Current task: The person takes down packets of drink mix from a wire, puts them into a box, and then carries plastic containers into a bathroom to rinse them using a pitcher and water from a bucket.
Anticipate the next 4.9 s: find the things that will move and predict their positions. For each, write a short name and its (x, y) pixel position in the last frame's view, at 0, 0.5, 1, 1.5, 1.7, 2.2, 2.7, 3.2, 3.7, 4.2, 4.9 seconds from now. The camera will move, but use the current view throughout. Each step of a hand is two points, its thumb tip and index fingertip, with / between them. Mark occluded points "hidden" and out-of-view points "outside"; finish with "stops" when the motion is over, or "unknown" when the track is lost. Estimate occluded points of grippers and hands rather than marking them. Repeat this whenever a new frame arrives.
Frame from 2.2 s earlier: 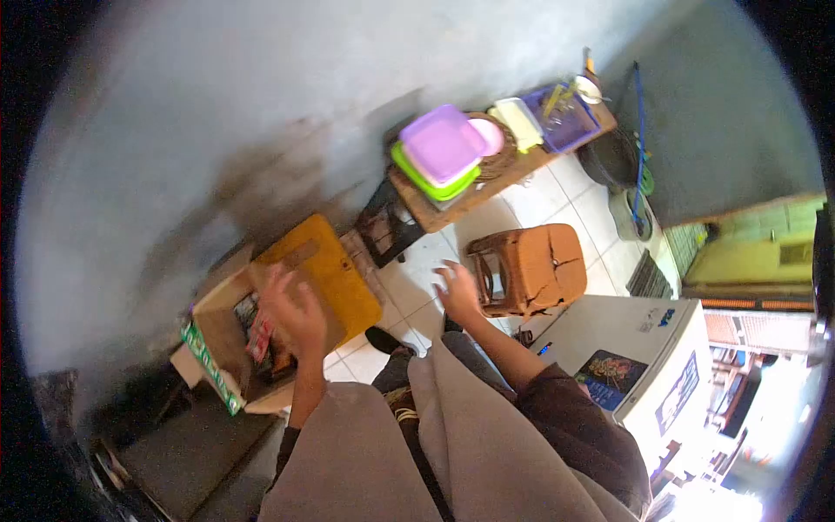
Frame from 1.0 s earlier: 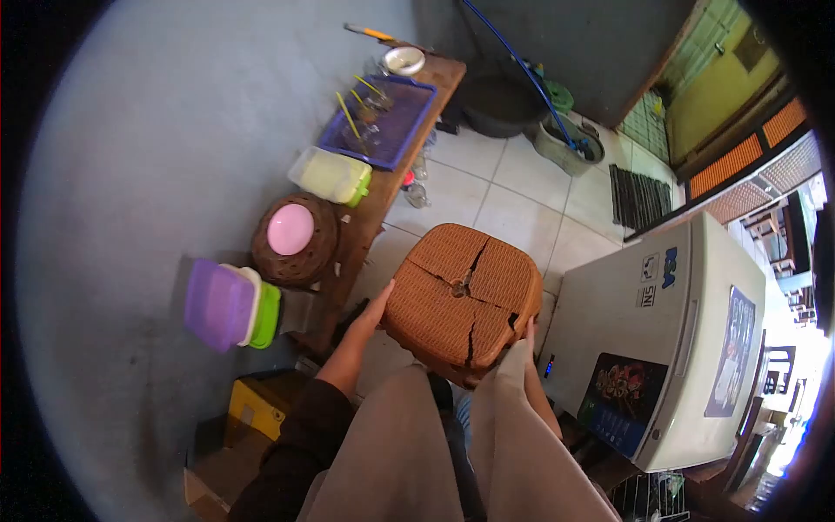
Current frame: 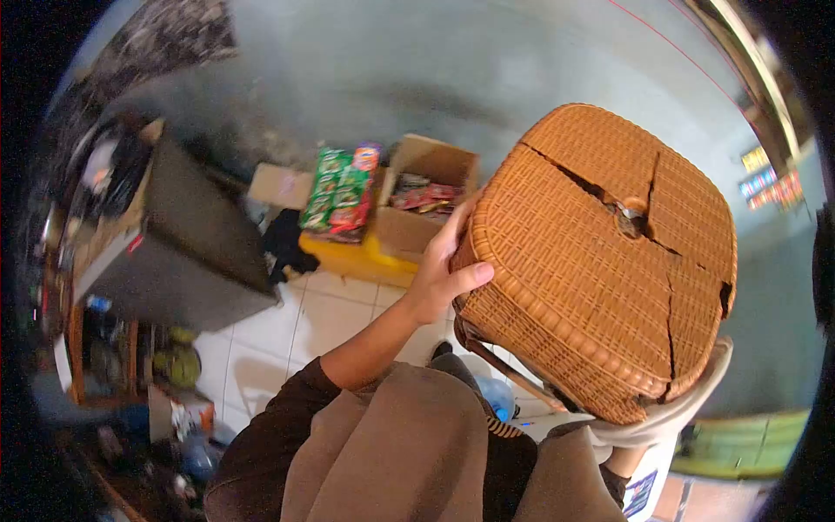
brown woven-pattern plastic stool: (603, 258) (582, 325) (435, 461) (274, 423) (265, 402) (279, 391) (297, 375) stops
left hand: (494, 270)/(489, 194) (502, 453)/(444, 374) outside (280, 487)/(258, 479) (268, 451)/(263, 450) (282, 421)/(273, 433) (269, 409)/(259, 409) (412, 191)/(398, 172) (660, 256)/(661, 244) (710, 243)/(713, 236) (782, 166)/(786, 157)
right hand: (678, 366)/(662, 351) (702, 286)/(682, 274) (633, 262)/(596, 246) (294, 322)/(296, 329) (275, 329)/(274, 331) (286, 339)/(282, 346) (370, 345)/(371, 328) (591, 308)/(599, 300) (673, 325)/(679, 318) (718, 261)/(720, 255) (779, 199)/(784, 197)

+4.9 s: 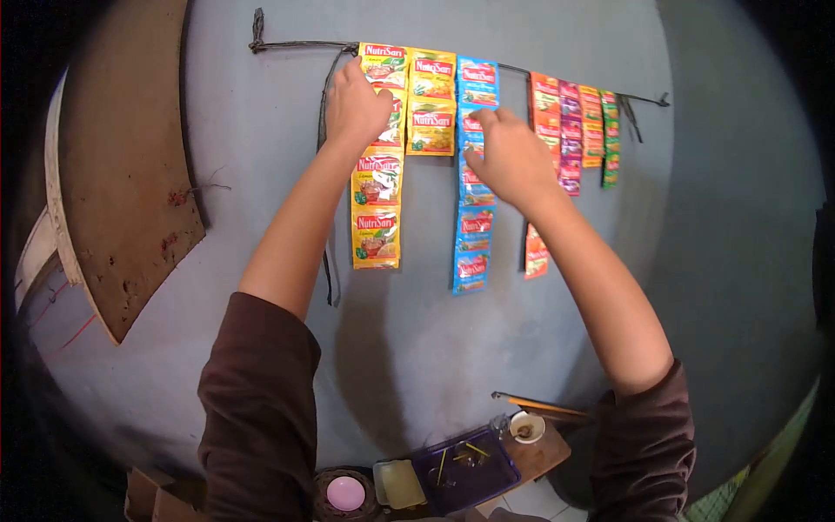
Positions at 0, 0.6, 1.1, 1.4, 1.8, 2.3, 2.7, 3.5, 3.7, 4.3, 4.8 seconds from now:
long yellow lemon tea sachet strip: (378, 159) (380, 153) (365, 71) (291, 74) (134, 121) outside hidden hidden hidden (131, 501) (143, 496)
short yellow mango sachet strip: (431, 103) (434, 100) (478, 29) (491, 59) (512, 121) (337, 472) outside (139, 505) (123, 479) (163, 510) (163, 515)
left hand: (382, 85)/(358, 59) (386, 54)/(374, 65) outside unknown
right hand: (475, 153)/(484, 123) (423, 65)/(432, 74) outside unknown

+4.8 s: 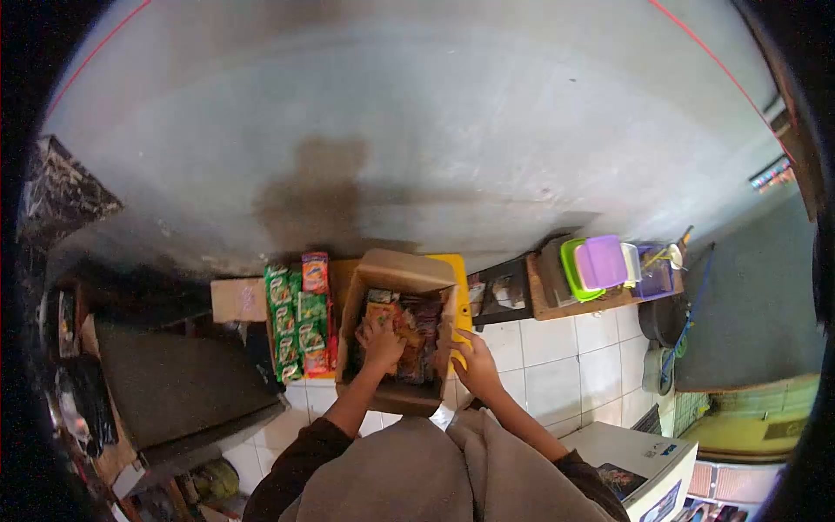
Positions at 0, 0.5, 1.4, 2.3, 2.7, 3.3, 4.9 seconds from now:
blue drink sachet strip: (768, 172) (768, 172) (768, 172) (768, 172) (771, 142) (770, 151) (791, 173)
long red-orange drink sachet strip: (777, 188) (777, 188) (777, 188) (777, 188) (781, 164) (779, 164) (813, 232)
left hand: (403, 340)/(389, 314) (548, 333)/(549, 300) (701, 322)/(704, 303) (779, 214)/(778, 198) unknown
right hand: (456, 358)/(454, 345) (577, 350)/(590, 335) (704, 356)/(705, 352) (770, 229)/(772, 224) unknown

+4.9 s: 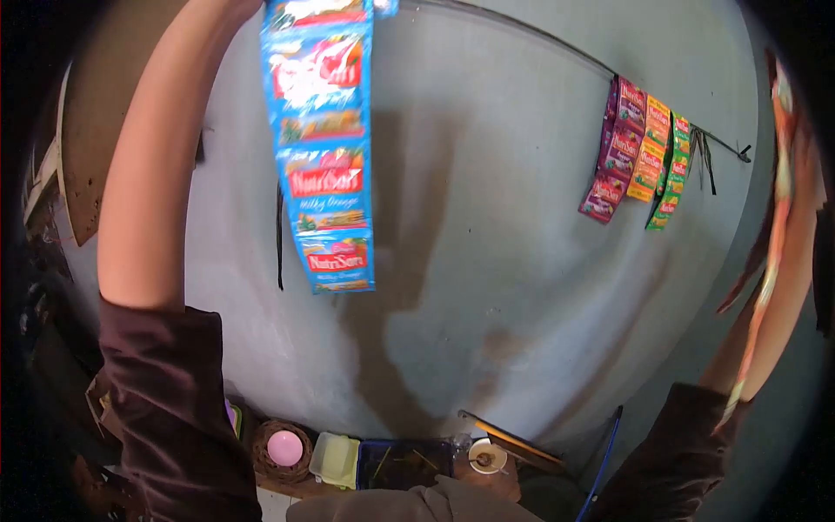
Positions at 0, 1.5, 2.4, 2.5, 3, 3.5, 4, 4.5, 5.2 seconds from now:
blue drink sachet strip: (324, 141) hidden hidden hidden (76, 377) (118, 391) (117, 396) (117, 396) hidden
long red-orange drink sachet strip: (772, 235) (152, 492) (73, 367) (73, 343) (101, 386) (127, 401) (112, 388) hidden hidden

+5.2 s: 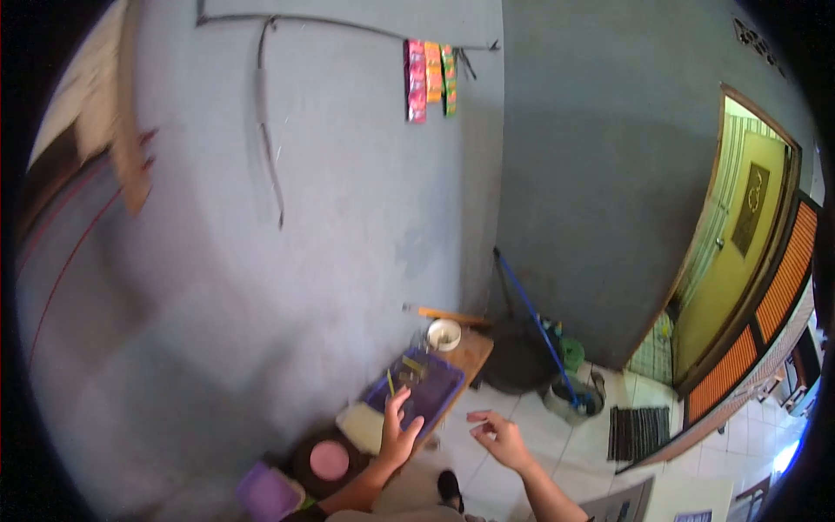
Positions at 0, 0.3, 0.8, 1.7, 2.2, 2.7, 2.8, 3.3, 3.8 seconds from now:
purple drink sachet strip: (415, 81) (415, 81) (415, 81) (420, 73) (407, 39) (429, 84) (449, 147) (492, 392) outside
short orange drink sachet strip: (433, 72) (433, 72) (433, 72) (435, 65) (448, 33) (492, 87) (483, 126) (434, 348) outside
left hand: (421, 418)/(406, 393) (443, 317)/(429, 299) (440, 127)/(425, 112) (427, 41)/(422, 43) (417, 8)/outside (461, 29)/(457, 29) (479, 79)/(467, 73) (520, 396)/(483, 411) outside
right hand: (474, 433)/(473, 416) (468, 345)/(466, 330) (468, 121)/(467, 104) (433, 45)/(433, 50) (457, 16)/(453, 15) (496, 76)/(485, 69) (493, 107)/(477, 99) (446, 327)/(425, 330) outside

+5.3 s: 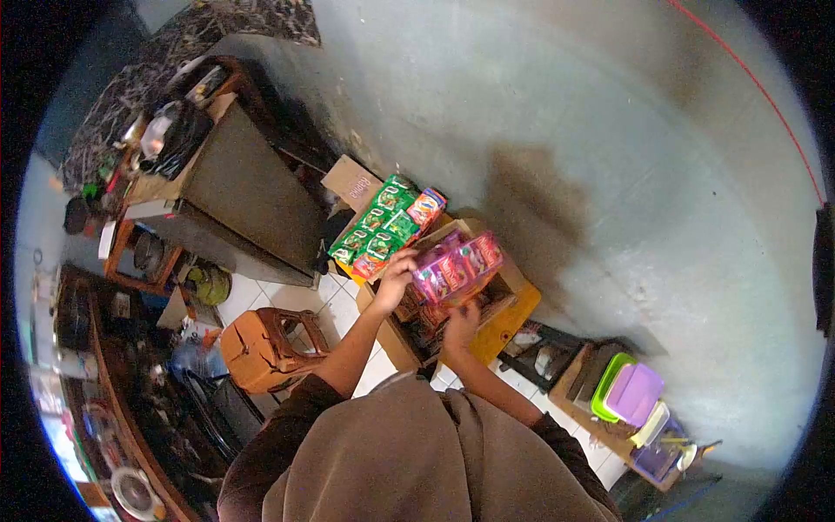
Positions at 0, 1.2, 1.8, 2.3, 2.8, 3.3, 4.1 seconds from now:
purple drink sachet strip: (457, 265) (574, 435) hidden hidden hidden hidden hidden
left hand: (411, 279)/(414, 275) (665, 455)/(686, 439) (686, 518)/(700, 512) unknown
right hand: (449, 309)/(455, 301) (642, 497)/(656, 490) outside unknown

